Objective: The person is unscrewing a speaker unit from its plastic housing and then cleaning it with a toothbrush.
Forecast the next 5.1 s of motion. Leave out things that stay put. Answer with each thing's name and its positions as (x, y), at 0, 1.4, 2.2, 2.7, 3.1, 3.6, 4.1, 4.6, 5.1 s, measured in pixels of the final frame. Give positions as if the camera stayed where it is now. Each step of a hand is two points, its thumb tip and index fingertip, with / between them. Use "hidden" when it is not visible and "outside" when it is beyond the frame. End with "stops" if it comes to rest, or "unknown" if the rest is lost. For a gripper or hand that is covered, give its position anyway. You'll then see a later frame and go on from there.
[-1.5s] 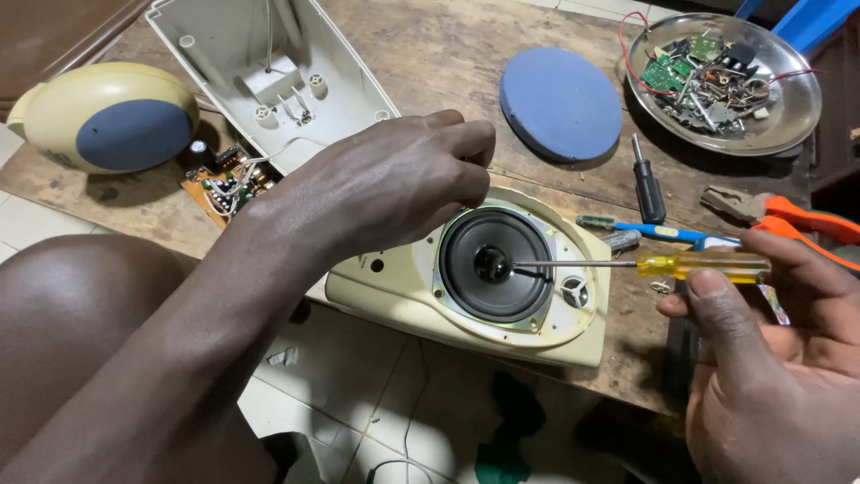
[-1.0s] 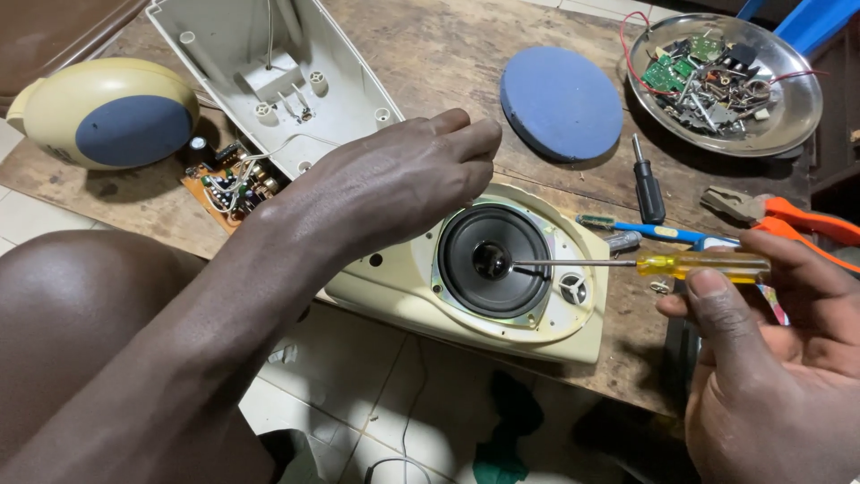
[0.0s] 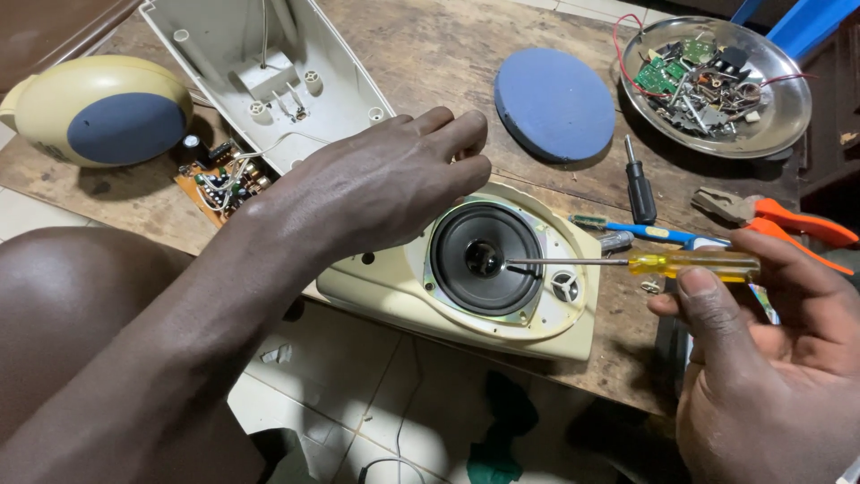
yellow-handled screwdriver: (656, 265) (660, 265) (648, 266) (652, 263) (669, 280) (724, 330) (646, 296) (510, 225) (498, 234)
left hand: (434, 182)/(442, 186) (449, 170)/(435, 188) (448, 185)/(440, 185) (444, 180)/(430, 194) (506, 181)/(506, 172) (622, 267)/(649, 227) (408, 283)/(433, 163) (360, 249)/(437, 157) (367, 247)/(441, 164)
right hand: (700, 265)/(750, 242) (699, 267)/(754, 241) (690, 267)/(740, 241) (692, 266)/(740, 241) (716, 278)/(750, 228) (747, 286)/(723, 253) (716, 290)/(720, 221) (532, 194)/(567, 166) (522, 209)/(551, 183)

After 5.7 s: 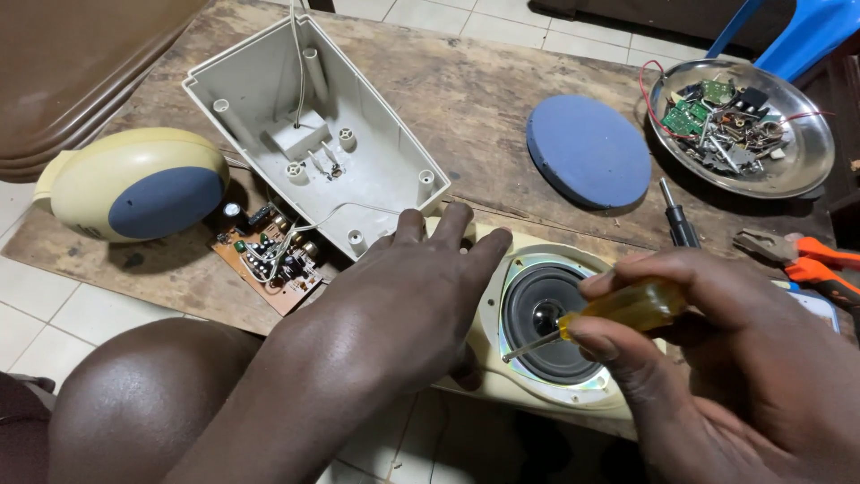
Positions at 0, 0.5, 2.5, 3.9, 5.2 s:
yellow-handled screwdriver: (591, 320) (587, 319) (547, 319) (582, 314) (578, 342)
left hand: (460, 370)/(497, 252) (466, 376)/(498, 252) (457, 393)/(505, 254) (464, 380)/(517, 254) (464, 375)/(515, 258)
right hand: (582, 318)/(610, 276) (567, 323)/(602, 276) (674, 331)/(681, 262) (536, 342)/(583, 257) (543, 368)/(583, 272)

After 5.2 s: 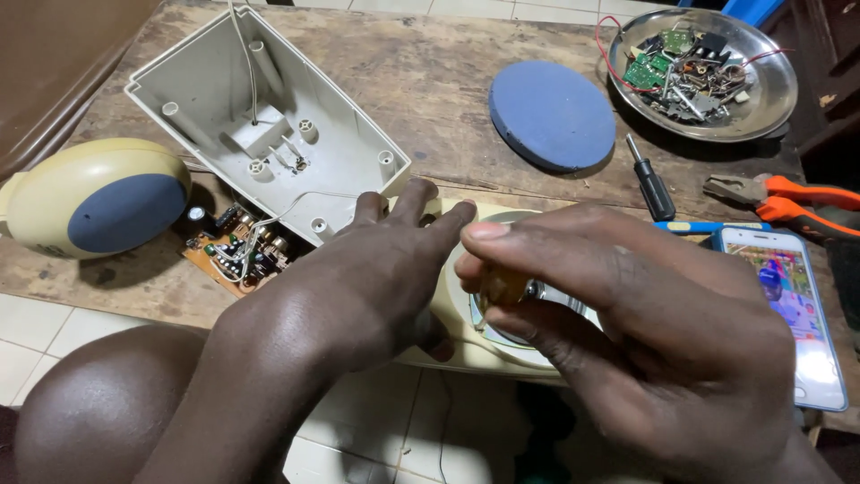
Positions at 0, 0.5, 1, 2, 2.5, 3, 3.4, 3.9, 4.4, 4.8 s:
yellow-handled screwdriver: (500, 288) hidden hidden hidden hidden (717, 253) (857, 225) outside outside (732, 248)
left hand: (431, 346)/(472, 226) (426, 331)/(482, 210) (430, 346)/(491, 227) (472, 328)/(489, 253) (490, 314)/(484, 330) (545, 286)/(516, 291) (637, 287)/(654, 273) (523, 291)/(500, 272) (519, 318)/(503, 286) (461, 287)/(498, 276)

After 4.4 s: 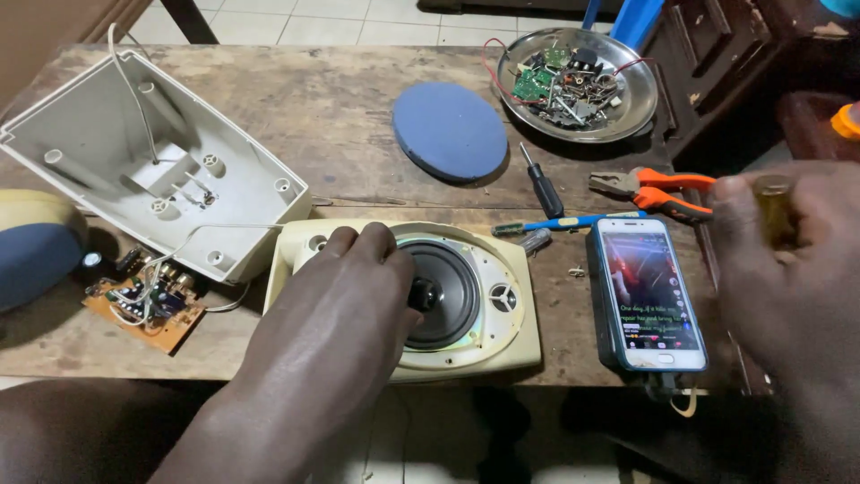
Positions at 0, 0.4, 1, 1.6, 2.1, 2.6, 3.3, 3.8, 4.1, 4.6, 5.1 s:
yellow-handled screwdriver: (771, 212) (574, 236) (489, 227) (465, 223) stops
black speaker unit: (427, 294) (427, 294) (427, 294) (437, 295) (440, 300) (431, 296) (439, 239) (494, 236) (488, 222) (341, 152) (363, 164)
blue toothbrush: (564, 223) (564, 223) (564, 223) (564, 223) (564, 223) (564, 223) (564, 223) (564, 223) (564, 223) (564, 223) (530, 222)
left hand: (414, 323)/(397, 294) (354, 300)/(391, 286) (371, 294)/(397, 282) (406, 289)/(420, 258) (408, 275)/(417, 255) (410, 244)/(426, 236) (395, 194)/(408, 181) (395, 191)/(424, 173) (517, 284)/(466, 175) (376, 192)/(356, 129) (396, 207)/(364, 148)
right hand: (728, 188)/(734, 203) (566, 242)/(569, 215) (529, 255)/(507, 225) (475, 320)/(494, 300) (470, 321)/(478, 276) (478, 292)/(474, 256) (491, 302)/(494, 202) (510, 283)/(529, 190) (544, 247)/(523, 195) (586, 236)/(584, 222) (582, 221)/(564, 240)

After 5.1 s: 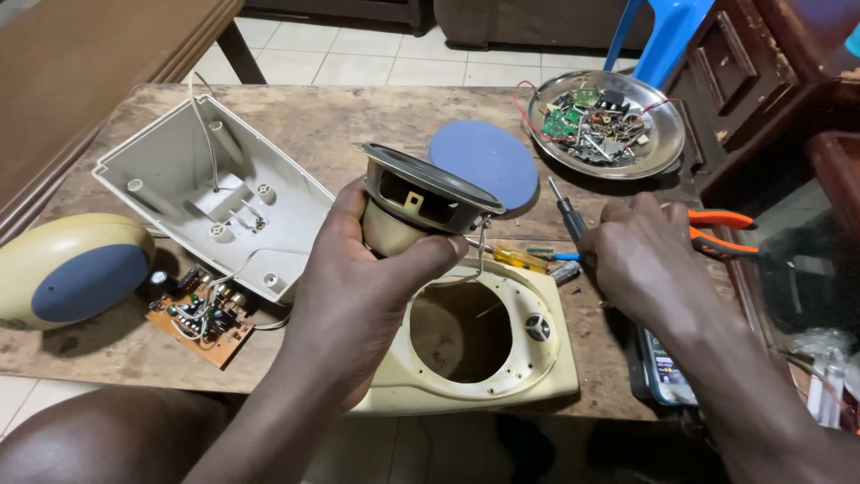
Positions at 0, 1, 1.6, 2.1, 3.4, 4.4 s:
black speaker unit: (423, 202) (379, 183) (342, 184) (243, 152) (331, 216) (416, 269)
blue toothbrush: (570, 255) (557, 291) (439, 375) (454, 339) (568, 339) (478, 297)
cream speaker front housing: (450, 336) (450, 336) (444, 292) (448, 269) (498, 259) (498, 259)
left hand: (456, 242)/(422, 186) (421, 232)/(381, 165) (389, 246)/(379, 169) (319, 247)/(280, 123) (220, 164)/(302, 155) (378, 214)/(402, 214)
right hand: (615, 255)/(596, 272) (556, 335)/(535, 299) (460, 378)/(427, 332) (470, 355)/(461, 307) (611, 368)/(580, 338) (529, 328)/(538, 350)

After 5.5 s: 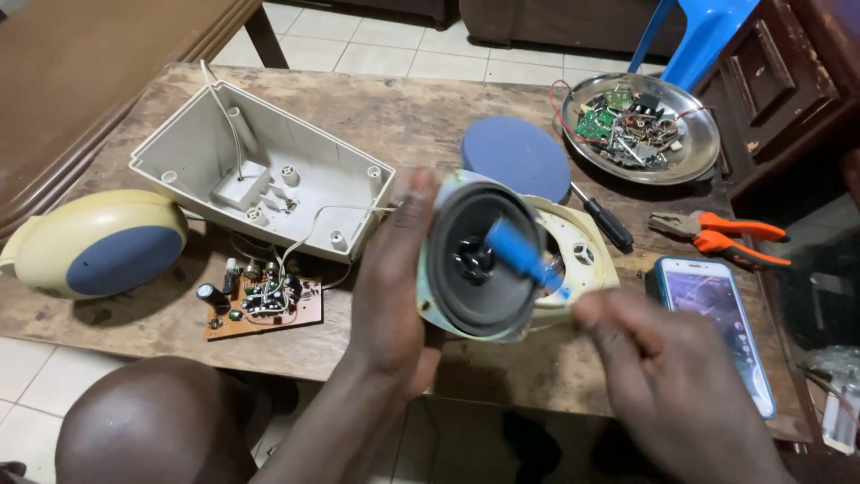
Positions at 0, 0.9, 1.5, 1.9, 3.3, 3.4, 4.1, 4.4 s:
black speaker unit: (477, 259) (502, 269) (553, 293) (544, 302) (443, 258) (457, 268) stops
blue toothbrush: (554, 282) (594, 261) (715, 213) (707, 216) (518, 321) (528, 299) (516, 322) (502, 341)
left hand: (420, 178)/(458, 172) (436, 196)/(506, 197) (523, 257)/(541, 261) (530, 294)/(537, 276) (378, 193)/(445, 193) (395, 196)/(464, 204) (406, 198)/(440, 214) (405, 196)/(451, 210)
right hand: (574, 318)/(584, 351) (586, 318)/(573, 328) (631, 292)/(619, 275) (624, 296)/(612, 276) (549, 336)/(537, 359) (557, 323)/(558, 355) (551, 338)/(571, 378) (535, 352)/(555, 385)

